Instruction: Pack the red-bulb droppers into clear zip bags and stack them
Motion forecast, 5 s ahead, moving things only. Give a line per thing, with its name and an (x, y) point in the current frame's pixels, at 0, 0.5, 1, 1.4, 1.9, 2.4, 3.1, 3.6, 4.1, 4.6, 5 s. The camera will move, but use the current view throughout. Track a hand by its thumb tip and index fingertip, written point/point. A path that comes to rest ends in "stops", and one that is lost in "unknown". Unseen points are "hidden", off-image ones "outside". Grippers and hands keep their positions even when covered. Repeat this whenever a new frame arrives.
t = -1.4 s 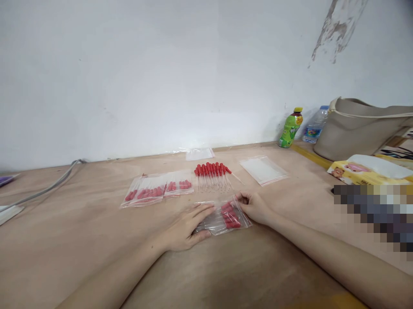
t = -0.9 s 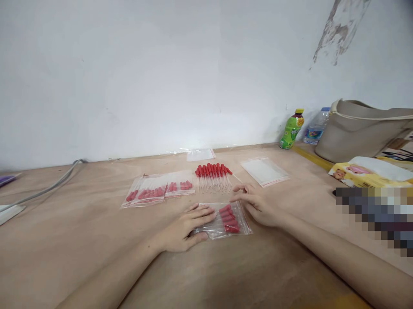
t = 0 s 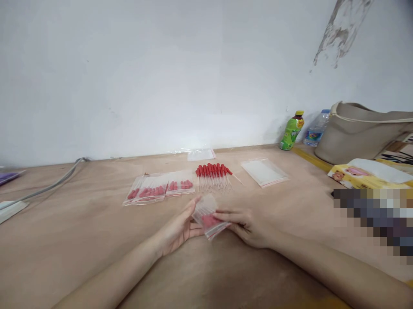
clear zip bag: (210, 216) (170, 199) (122, 199) stops
clear zip bag: hidden (262, 168) (260, 170) (250, 164) (216, 221) (216, 221) (218, 218) (217, 216) (214, 215) (216, 210) (218, 209)
red-bulb dropper: (234, 177) (234, 177) (234, 177) (234, 177) hidden hidden (248, 192) (237, 214) (222, 219) (226, 212) (224, 210)
left hand: (199, 203)/(202, 198) (175, 192)/(170, 179) (132, 188)/(127, 186) (137, 177)/(132, 172) (209, 232)/(221, 224) (210, 233)/(218, 227) (209, 230)/(221, 221) (210, 234)/(220, 215) (210, 232)/(220, 213) (206, 224)/(215, 214) (206, 224)/(215, 213)
right hand: (228, 225)/(214, 215) (253, 182)/(252, 181) (257, 176)/(262, 179) (253, 171)/(254, 173) (226, 190)/(227, 190) unknown

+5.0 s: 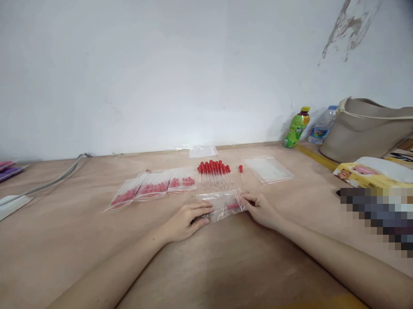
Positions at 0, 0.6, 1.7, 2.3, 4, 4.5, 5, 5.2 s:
red-bulb dropper: (241, 174) (241, 174) (252, 180) (240, 197) (221, 207) stops
red-bulb dropper: hidden hidden hidden (230, 174) (232, 171) (256, 181) (240, 193) (237, 194)
left hand: (208, 221)/(217, 211) (205, 218)/(214, 207) (204, 216)/(213, 207) stops
right hand: (239, 199)/(239, 209) (236, 204)/(239, 203) (252, 174)/(253, 167) (249, 193)/(249, 191) (229, 176)/(229, 170) (253, 178)/(260, 169) (247, 188)/(252, 186) (245, 191)/(247, 188)

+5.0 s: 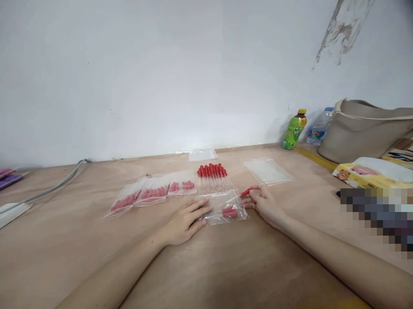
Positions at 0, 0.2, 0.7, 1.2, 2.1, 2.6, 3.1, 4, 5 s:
red-bulb dropper: (240, 197) (237, 197) (227, 204) (222, 208) stops
red-bulb dropper: hidden hidden hidden (227, 176) (258, 182) (251, 189) (251, 188) (231, 202) (221, 205)
right hand: (247, 190)/(252, 188) (245, 194)/(247, 191) (239, 200)/(238, 200) (239, 182)/(239, 180) (254, 182)/(265, 171) (251, 186)/(259, 179) (251, 186)/(260, 180) (240, 202)/(236, 198) (225, 177)/(226, 168)

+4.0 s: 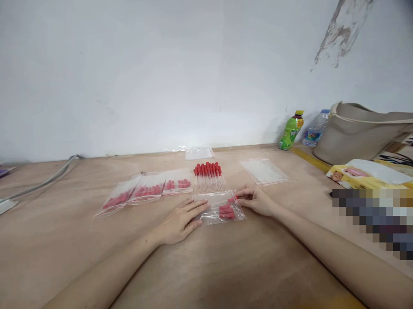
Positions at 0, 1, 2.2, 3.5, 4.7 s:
red-bulb dropper: (226, 202) (216, 204) stops
red-bulb dropper: hidden (226, 171) (242, 190) (228, 199) (217, 201)
right hand: (236, 201)/(232, 198) (221, 176)/(223, 168) (247, 185)/(250, 184) (232, 200)/(232, 198) (232, 199)/(226, 202)

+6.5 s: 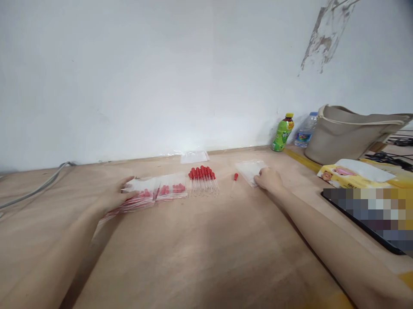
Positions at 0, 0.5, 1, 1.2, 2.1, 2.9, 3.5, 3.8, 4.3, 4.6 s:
clear zip bag: (252, 172) (210, 194) (214, 224) (204, 223) (210, 217) (212, 212) stops
red-bulb dropper: (235, 181) (235, 181) (234, 181) (233, 186) (228, 209) (217, 212) (214, 213) (213, 211) (213, 211) (217, 213)
left hand: (139, 188)/(135, 178) (174, 203)/(180, 182) (205, 251)/(217, 232) (208, 242)/(210, 229) (208, 229)/(212, 205) (214, 225)/(217, 203) (201, 226)/(206, 210) stops
right hand: (257, 177)/(260, 177) (228, 190)/(223, 194) (233, 176)/(237, 171) (231, 179)/(232, 172) (236, 211)/(237, 205) (225, 210)/(227, 213) (230, 209)/(226, 202) (227, 210)/(225, 202) (228, 214)/(226, 202) (231, 214)/(229, 208)

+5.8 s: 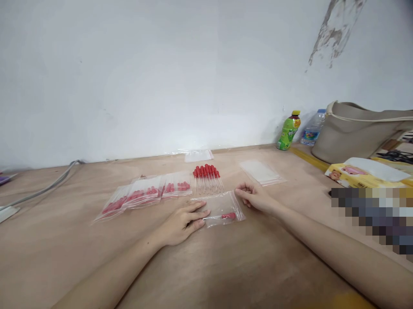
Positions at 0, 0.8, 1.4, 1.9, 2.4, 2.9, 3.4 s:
red-bulb dropper: hidden (228, 174) (253, 188) (237, 201) (226, 209) (218, 214) (218, 214)
right hand: (235, 191)/(236, 193) (224, 178)/(224, 173) (248, 190)/(259, 176) (245, 200)/(246, 197) (236, 209)/(233, 207) (235, 209)/(236, 216) (226, 174)/(233, 173)

